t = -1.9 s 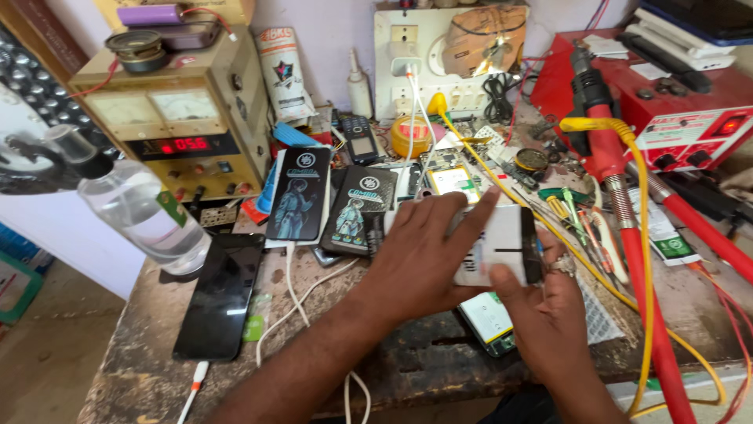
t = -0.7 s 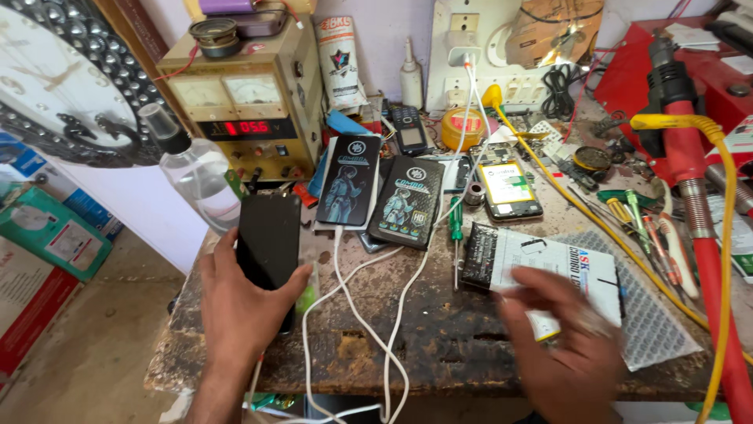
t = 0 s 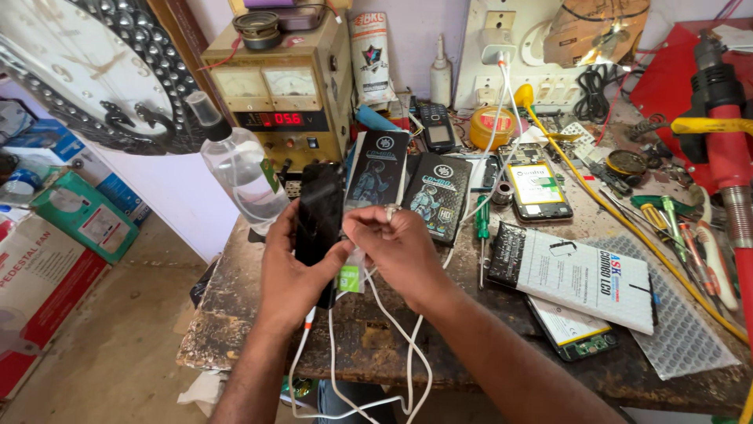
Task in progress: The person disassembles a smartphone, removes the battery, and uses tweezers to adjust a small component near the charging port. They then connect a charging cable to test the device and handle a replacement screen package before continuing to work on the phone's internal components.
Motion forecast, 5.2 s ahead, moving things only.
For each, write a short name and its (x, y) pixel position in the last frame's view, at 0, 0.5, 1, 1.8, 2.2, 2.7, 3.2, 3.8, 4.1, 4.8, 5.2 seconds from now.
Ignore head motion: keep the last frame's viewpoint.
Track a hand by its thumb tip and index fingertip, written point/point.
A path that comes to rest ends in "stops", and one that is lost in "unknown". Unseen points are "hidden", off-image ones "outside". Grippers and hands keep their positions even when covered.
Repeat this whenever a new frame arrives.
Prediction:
white LCD package box: (569, 277) (569, 277) (569, 277) (569, 277) (569, 277) (569, 277) (569, 277) (560, 277) (586, 263) (633, 217) (655, 214)
black smartphone: (319, 230) (330, 231) (334, 225) (343, 213) (341, 215) (305, 233) (300, 243) (306, 255) stops
white charging cable with orange band: (300, 350) (307, 347) (310, 341) (327, 335) (325, 336) (291, 356) (269, 367) (282, 348) (291, 336) stops
left hand: (345, 245)/(302, 200) (353, 252)/(326, 201) (369, 254)/(315, 189) (308, 211)/(315, 181) (309, 208)/(313, 181) (339, 260)/(294, 213) (324, 272)/(268, 225) (373, 246)/(324, 200) (551, 335)/(563, 204) (577, 207)/(660, 164) (589, 217)/(686, 156)
right hand: (350, 229)/(343, 224) (357, 226)/(348, 222) (367, 222)/(360, 222) (380, 210)/(369, 206) (380, 211)/(367, 207) (357, 241)/(354, 216) (557, 304)/(579, 271) (601, 336)/(596, 235) (605, 316)/(612, 218) (637, 259)/(655, 232) (678, 258)/(710, 253)

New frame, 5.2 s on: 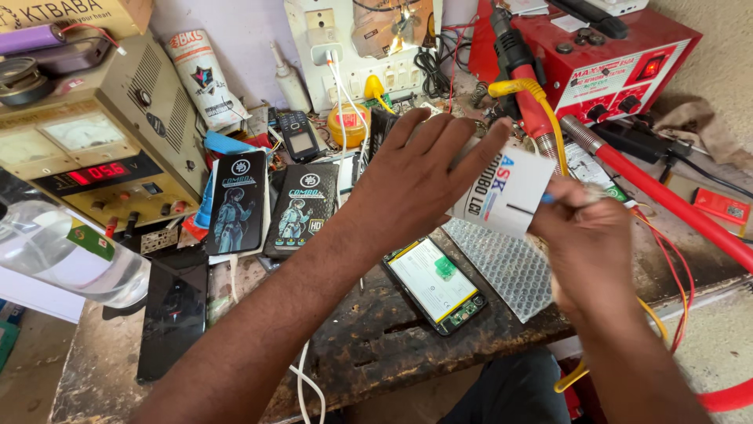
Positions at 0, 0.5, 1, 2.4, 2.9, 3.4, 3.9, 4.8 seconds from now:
white LCD package box: (480, 179) (471, 161) (405, 185) stops
disassembled phone chassis: (434, 283) (434, 283) (438, 285) (331, 234) (337, 239) (311, 231) (314, 229) (299, 215)
white and yellow phone battery: (433, 279) (433, 279) (437, 281) (361, 244) (395, 233) (424, 277) (433, 281) (433, 281)
replacement screen with blue lettering: hidden (666, 200) (499, 214) (498, 216) (498, 216) (498, 216) (495, 208) (499, 177)
left hand: (453, 188)/(500, 118) (467, 222)/(470, 106) (427, 322)/(418, 205) (332, 187)/(378, 183) (354, 194)/(386, 190) (286, 178)/(342, 171) (293, 177)/(340, 174) (297, 175)/(329, 155)
right hand: (530, 204)/(550, 193) (681, 170)/(705, 166) (451, 178)/(461, 153) (392, 232)/(403, 218) (449, 207)/(456, 216) (447, 256)/(470, 242) (495, 240)/(525, 195) (499, 213)/(517, 159)

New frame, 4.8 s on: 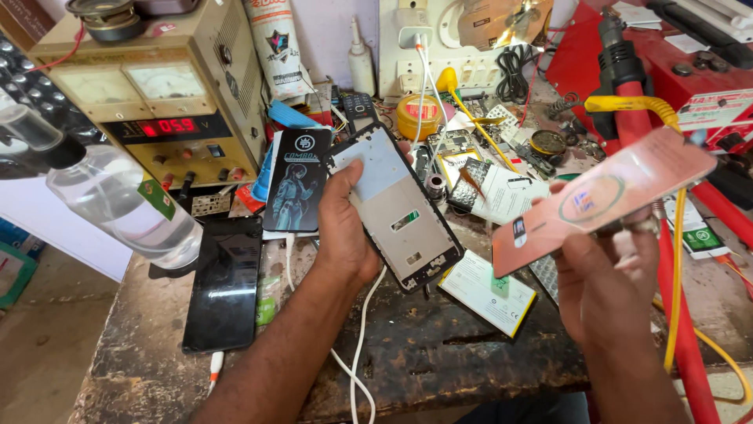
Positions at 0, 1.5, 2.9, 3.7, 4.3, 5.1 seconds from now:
disassembled phone chassis: (395, 208) (410, 215) (447, 198) (467, 203) (471, 206) (463, 188)
replacement screen with blue lettering: (600, 200) (498, 201) (470, 192) (503, 184) (495, 197) (491, 186)
left hand: (358, 161)/(392, 145) (363, 160)/(397, 163) (453, 210)/(418, 153) (472, 271)/(439, 161) (466, 264)/(443, 161) (462, 244)/(434, 165)
right hand: (573, 236)/(599, 182) (472, 247)/(512, 190) (469, 190)/(478, 171) (506, 180)/(509, 163) (499, 190)/(504, 166) (483, 195)/(505, 158)

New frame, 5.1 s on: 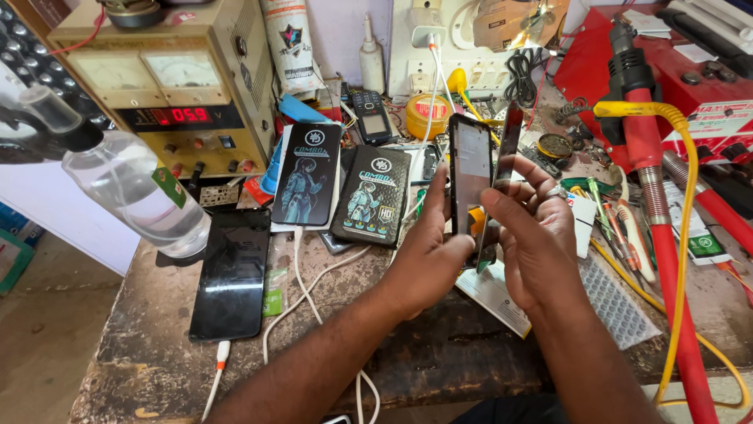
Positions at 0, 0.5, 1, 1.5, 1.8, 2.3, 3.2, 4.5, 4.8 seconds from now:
disassembled phone chassis: (469, 188) (492, 196) (488, 197) (500, 194) (495, 192) (475, 184) (508, 184) (510, 184) (496, 184)
replacement screen with blue lettering: (500, 186) (504, 190) (498, 191) (511, 190) (508, 189) (488, 181) (537, 185) (526, 187) (504, 185)
left hand: (467, 243)/(441, 165) (476, 220)/(469, 154) (480, 227)/(453, 155) (496, 230)/(425, 169) (493, 239)/(477, 182) (480, 237)/(467, 178) (491, 219)/(480, 176) (485, 251)/(479, 242) (507, 268)/(488, 242)
right hand: (489, 195)/(511, 160) (495, 201)/(515, 159) (487, 197)/(506, 162) (510, 188)/(527, 154) (508, 187)/(521, 147) (491, 193)/(500, 161) (548, 180)/(507, 171) (529, 195)/(522, 167) (507, 194)/(507, 171)

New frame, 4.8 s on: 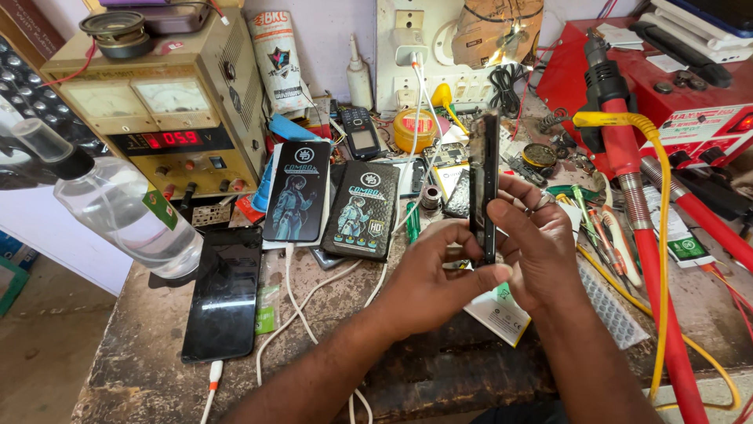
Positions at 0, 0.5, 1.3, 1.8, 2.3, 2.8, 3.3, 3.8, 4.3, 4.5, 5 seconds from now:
disassembled phone chassis: (484, 194) (463, 194) (455, 188) (463, 191) (472, 186) (492, 195) (500, 190) (479, 214) (504, 242) (511, 254) (497, 229)
replacement screen with blue lettering: (492, 194) (468, 194) (465, 187) (472, 191) (478, 186) (507, 193) (505, 191) (483, 214) (508, 243) (513, 254) (504, 233)
left hand: (498, 277)/(478, 252) (479, 260)/(464, 202) (454, 242)/(469, 201) (442, 240)/(472, 209) (468, 278)/(469, 205) (486, 292)/(475, 202) (482, 307)/(482, 215) (453, 261)/(488, 234) (467, 288)/(498, 271) (470, 300)/(498, 283) (468, 280)/(480, 264)
right hand: (495, 204)/(495, 180) (475, 201)/(481, 182) (467, 216)/(479, 174) (468, 218)/(503, 168) (474, 235)/(489, 183) (477, 224)/(512, 179) (473, 237)/(525, 158) (543, 161)/(543, 132) (546, 209)/(555, 184) (544, 222)/(547, 196) (552, 201)/(553, 168)

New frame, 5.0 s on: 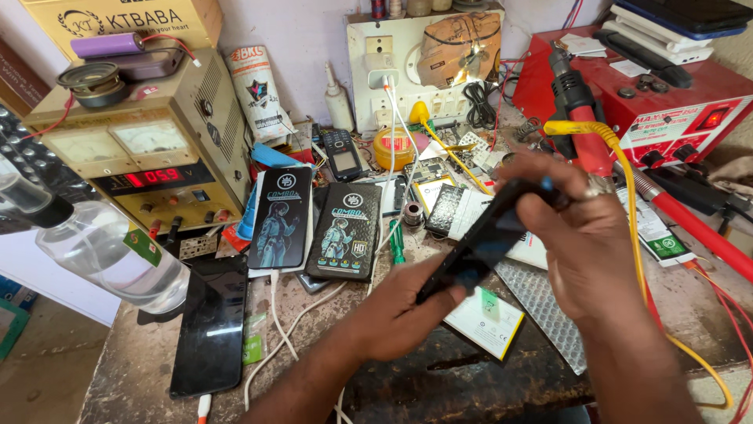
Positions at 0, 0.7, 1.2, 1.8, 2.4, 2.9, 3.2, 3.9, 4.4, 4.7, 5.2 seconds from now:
disassembled phone chassis: (480, 240) (473, 237) (422, 250) (366, 224) (351, 223) (348, 224) (355, 222) (381, 230) (385, 232) (386, 231) (396, 233)
left hand: (457, 293)/(468, 275) (395, 211)/(437, 218) (354, 217)/(453, 226) (298, 237)/(413, 208) (294, 254)/(399, 204) (283, 245)/(367, 177) (288, 234)/(380, 178) (302, 214)/(406, 192) (305, 217)/(412, 194) (311, 217)/(413, 195) (332, 212)/(429, 202)
right hand: (530, 210)/(528, 177) (500, 208)/(485, 193) (474, 238)/(495, 183) (454, 303)/(463, 293) (435, 298)/(446, 274) (420, 294)/(444, 269) (418, 299)/(447, 264) (450, 295)/(434, 288) (445, 306)/(443, 299) (444, 305)/(450, 285) (444, 310)/(435, 279)

